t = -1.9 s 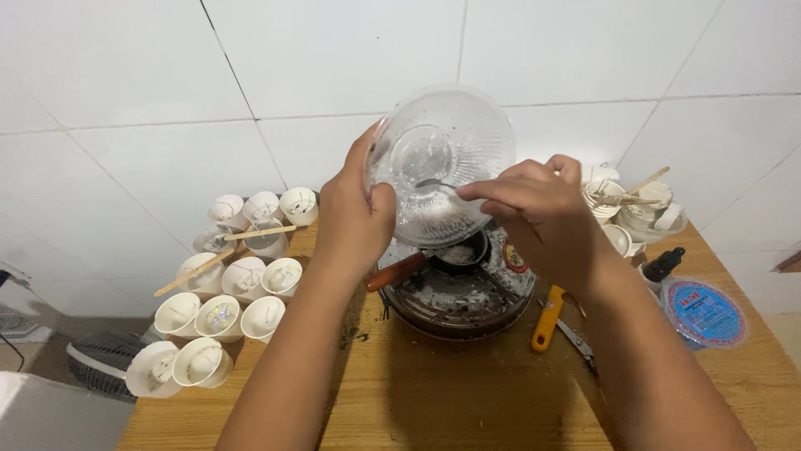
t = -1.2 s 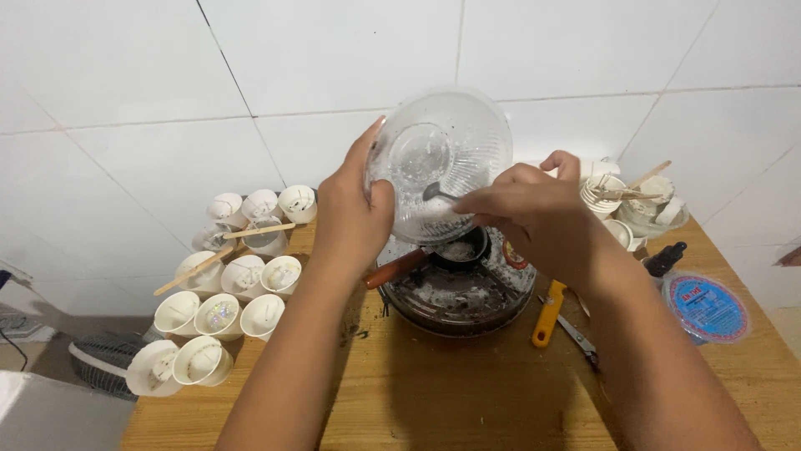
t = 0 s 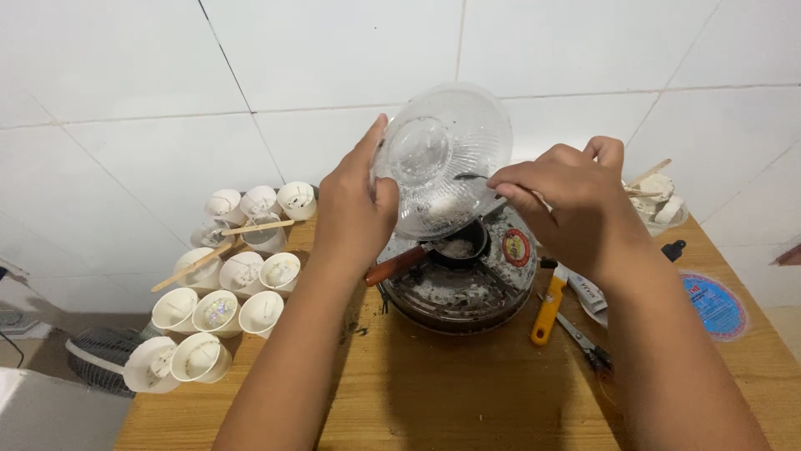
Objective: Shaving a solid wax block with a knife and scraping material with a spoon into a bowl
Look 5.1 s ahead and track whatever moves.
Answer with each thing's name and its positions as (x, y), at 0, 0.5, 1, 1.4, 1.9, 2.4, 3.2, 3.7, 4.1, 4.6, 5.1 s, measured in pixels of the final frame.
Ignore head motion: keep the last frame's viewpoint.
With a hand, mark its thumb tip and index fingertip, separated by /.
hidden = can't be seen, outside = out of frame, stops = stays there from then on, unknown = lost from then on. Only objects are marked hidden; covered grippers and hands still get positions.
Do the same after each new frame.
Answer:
clear ribbed plastic bowl: (442, 160) (452, 166) (458, 167) (461, 169) (461, 166) (460, 167) (465, 170) (468, 175) (468, 171) stops
small metal spoon: (482, 178) (482, 198) (476, 207) (477, 211) (480, 188) (476, 200) (462, 193) (461, 220) (468, 216) (479, 210) (466, 179)
left hand: (376, 184)/(381, 120) (383, 192)/(398, 121) (385, 195)/(404, 122) (387, 196)/(407, 123) (384, 196)/(406, 122) (385, 196)/(408, 121) (388, 199)/(416, 129) (395, 202)/(422, 133) (391, 200)/(416, 129) (385, 196)/(407, 122) (389, 198)/(408, 124)
right hand: (507, 187)/(495, 197) (499, 195)/(501, 209) (496, 207)/(489, 216) (494, 206)/(494, 218) (501, 189)/(495, 208) (499, 203)/(491, 210) (489, 205)/(476, 206) (493, 219)/(477, 223) (493, 218)/(482, 225) (505, 211)/(491, 224) (499, 198)/(482, 196)

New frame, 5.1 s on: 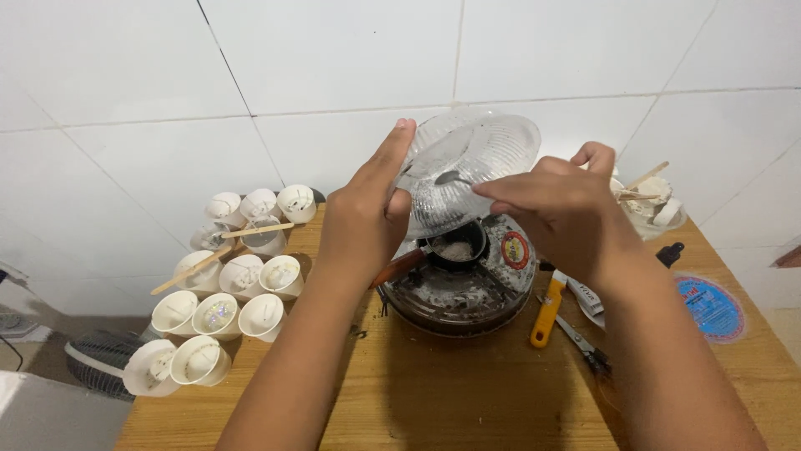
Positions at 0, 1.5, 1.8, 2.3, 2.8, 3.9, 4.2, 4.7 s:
small metal spoon: (464, 182) (468, 202) (458, 192) (459, 196) (463, 203) (481, 181) (428, 215) (427, 220)
right hand: (497, 201)/(480, 198) (496, 210)/(485, 217) (490, 203)/(478, 209) (491, 205)/(477, 210) (481, 205)/(483, 222) (503, 180)/(502, 204) (438, 226)/(444, 232) (447, 226)/(450, 239)

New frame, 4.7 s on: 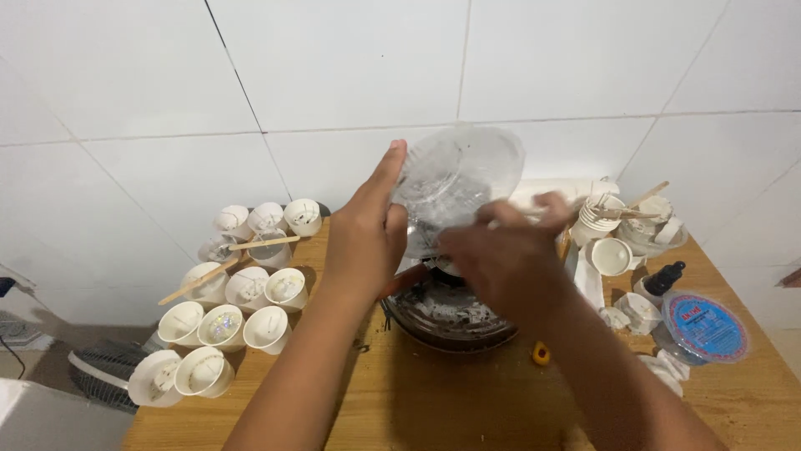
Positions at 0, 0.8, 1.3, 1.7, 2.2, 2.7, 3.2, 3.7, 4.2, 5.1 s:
clear ribbed plastic bowl: (456, 183) (463, 183) (442, 165) (433, 263) (445, 306) (479, 444) (480, 424) stops
small metal spoon: (432, 233) (435, 231) (577, 178) (560, 275) (532, 358) (638, 298) (610, 270) (483, 238) (498, 249) (501, 256)
small black pot with wooden handle: (441, 267) (441, 267) (441, 267) (441, 267) (441, 267) (441, 267) (441, 267) (441, 267) (470, 245) (472, 248)
left hand: (385, 204)/(400, 143) (395, 213)/(414, 149) (360, 185)/(366, 133) (353, 268)/(373, 265) (359, 319)/(374, 309) (404, 396)/(430, 370) (386, 304)/(374, 302) (401, 293)/(390, 254) (400, 295)/(402, 266) (399, 295)/(400, 267)
right hand: (451, 239)/(454, 252) (454, 233)/(448, 245) (599, 169)/(594, 170) (607, 243)/(594, 265) (552, 321)/(546, 340) (681, 264)/(671, 273) (653, 240)/(650, 252) (494, 228)/(487, 227) (518, 246)/(507, 238) (512, 261)/(520, 261)

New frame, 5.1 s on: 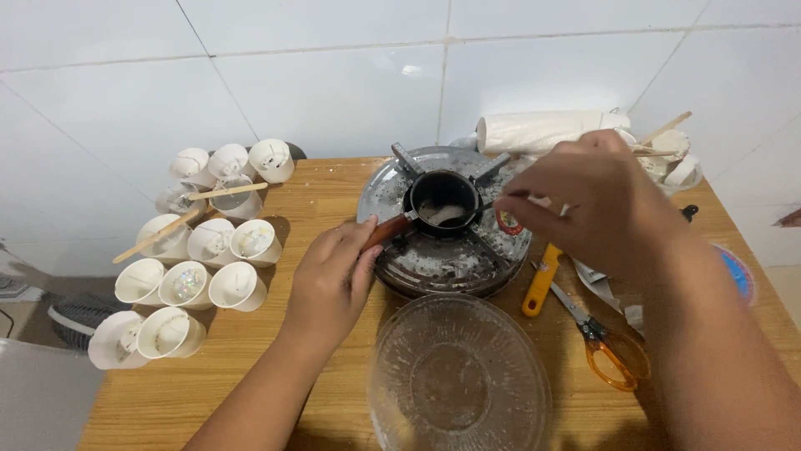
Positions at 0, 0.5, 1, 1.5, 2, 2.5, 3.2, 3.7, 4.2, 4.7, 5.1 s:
small metal spoon: (488, 205) (472, 194) (476, 194) (472, 186) (469, 196) (468, 190) (489, 189) (465, 204) (473, 186) (478, 186) (480, 197)
right hand: (501, 211)/(510, 212) (489, 191)/(499, 193) (495, 178)/(525, 206) (501, 179)/(496, 192) (487, 185)/(493, 198) (487, 186)/(487, 197) (515, 189)/(515, 205) (491, 196)/(472, 196) (493, 188)/(482, 184) (499, 183)/(482, 171) (488, 212)/(476, 183)

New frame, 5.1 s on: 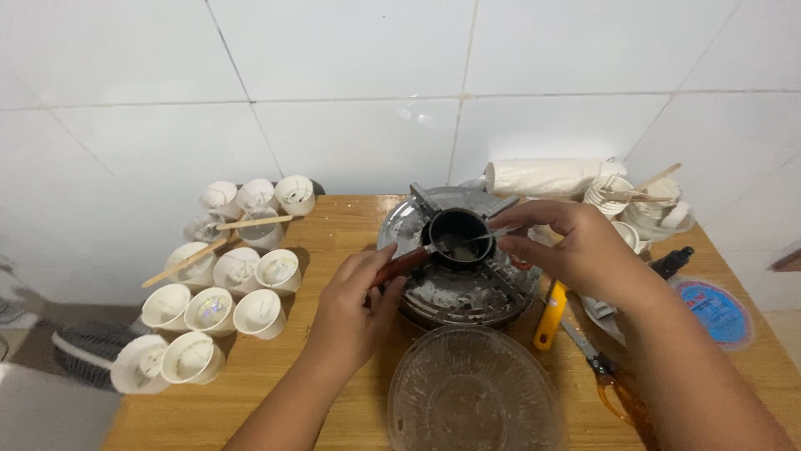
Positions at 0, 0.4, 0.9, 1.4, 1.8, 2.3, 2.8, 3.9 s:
small metal spoon: (492, 234) (501, 247) (503, 258) (505, 250) (491, 263) (492, 260) (491, 272) (484, 269)
left hand: (400, 281)/(395, 247) (404, 289)/(392, 244) (402, 279)/(402, 258) (399, 279)/(400, 255) (400, 281)/(401, 256) (403, 284)/(404, 258) stops
right hand: (502, 248)/(490, 221) (546, 261)/(545, 219) (513, 271)/(514, 248) (526, 267)/(517, 257) (524, 276)/(508, 264) (519, 278)/(506, 268) (507, 283)/(499, 272) (510, 279)/(497, 269)

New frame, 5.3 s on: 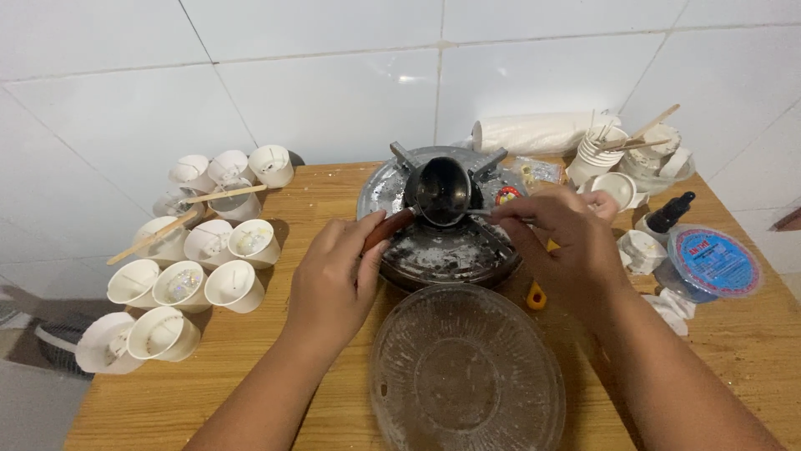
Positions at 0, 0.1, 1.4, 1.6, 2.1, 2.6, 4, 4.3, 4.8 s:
right hand: (504, 221)/(497, 211) (499, 220)/(491, 206) (516, 211)/(503, 192) (514, 216)/(504, 206) (508, 221)/(496, 214) (514, 207)/(500, 204) (514, 215)/(501, 209) (500, 219)/(493, 210) (517, 204)/(498, 198)

